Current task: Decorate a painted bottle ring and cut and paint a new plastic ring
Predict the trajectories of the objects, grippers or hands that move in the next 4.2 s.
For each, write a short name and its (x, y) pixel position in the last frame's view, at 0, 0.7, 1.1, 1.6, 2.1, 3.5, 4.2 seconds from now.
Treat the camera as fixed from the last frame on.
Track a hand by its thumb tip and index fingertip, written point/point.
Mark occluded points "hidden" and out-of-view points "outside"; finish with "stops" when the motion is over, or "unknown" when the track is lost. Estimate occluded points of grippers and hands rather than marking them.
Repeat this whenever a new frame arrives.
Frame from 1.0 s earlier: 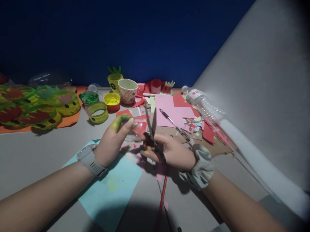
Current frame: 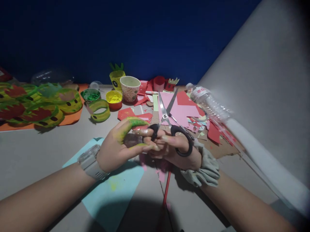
black-handled scissors: (166, 117) (164, 121) (165, 118) (165, 117) (162, 119) (164, 111) (180, 113)
clear plastic ring: (140, 137) (143, 138) (139, 134) (136, 130) (137, 127) (128, 118) (137, 128)
left hand: (150, 147)/(146, 127) (151, 148)/(147, 131) (152, 142)/(146, 130) (149, 136)/(143, 123) (144, 124)/(144, 118) (126, 115)/(129, 108) (145, 129)/(138, 118)
right hand: (161, 137)/(165, 148) (169, 143)/(168, 146) (168, 141)/(153, 145) (168, 135)/(156, 145) (143, 137)/(143, 123) (161, 121)/(163, 127) (179, 116)/(183, 122)

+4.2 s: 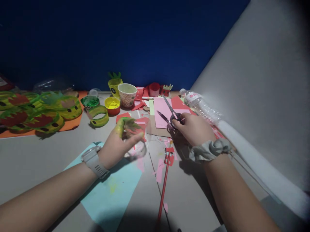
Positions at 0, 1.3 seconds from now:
clear plastic ring: (134, 131) (170, 181)
left hand: (141, 132)/(135, 122) (162, 200)/(174, 185)
right hand: (174, 120)/(178, 124) (185, 113)/(186, 116)

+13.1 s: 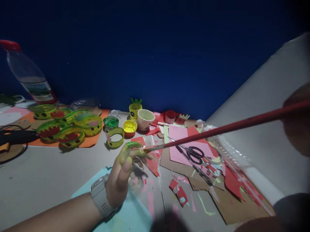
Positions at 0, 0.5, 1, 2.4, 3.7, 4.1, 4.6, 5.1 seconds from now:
clear plastic ring: (141, 161) (140, 161) (152, 182) (155, 188) (143, 157) (143, 153) (145, 155) (144, 156)
red paintbrush: hidden hidden hidden (157, 106) (212, 80) (240, 75) (252, 82) (254, 74)
left hand: (126, 155)/(140, 152) (130, 154)/(141, 152) (144, 186)/(151, 161) (155, 204)/(159, 169) (137, 149)/(147, 151) (138, 145)/(145, 144) (140, 150)/(151, 151) (139, 150)/(150, 151)

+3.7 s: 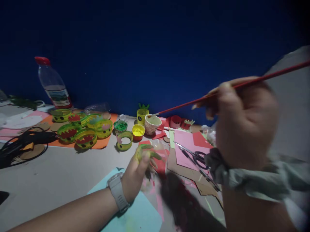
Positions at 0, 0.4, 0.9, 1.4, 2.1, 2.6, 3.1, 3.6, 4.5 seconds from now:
clear plastic ring: (154, 159) (154, 156) (156, 158) (155, 159) (154, 156) (154, 154) (153, 152) (151, 152) (150, 155)
red paintbrush: (218, 94) (241, 92) (251, 97) (251, 93) (258, 95) (271, 94) (270, 92) (262, 96) (245, 101)
left hand: (149, 152)/(157, 154) (151, 148)/(154, 148) (153, 152)/(160, 155) (151, 153)/(160, 154) unknown
right hand: (221, 87)/(210, 97) (245, 84)/(236, 100) (263, 79)/(252, 95) (264, 79)/(245, 96) (272, 77)/(255, 93) (287, 73)/(267, 89) (268, 81)/(267, 96) (281, 76)/(270, 91) (270, 83)/(262, 96)

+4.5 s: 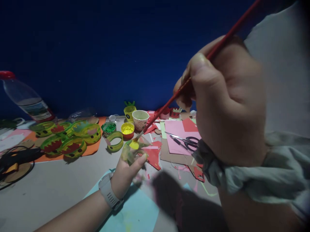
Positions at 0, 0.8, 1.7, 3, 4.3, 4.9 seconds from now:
clear plastic ring: (135, 150) (137, 147) (138, 149) (138, 146) (142, 140) (142, 140)
red paintbrush: (186, 82) (192, 81) (189, 85) (194, 79) (201, 73) (192, 76)
left hand: (145, 152)/(143, 146) (146, 151)/(144, 146) (145, 150)/(144, 143) (144, 147)/(145, 141) (150, 141)/(151, 142) (152, 137)/(151, 144)
right hand: (202, 59)/(195, 74) (209, 55)/(194, 68) (210, 55)/(202, 69) (200, 57)/(194, 70) (212, 60)/(196, 67) (196, 63)/(202, 64)

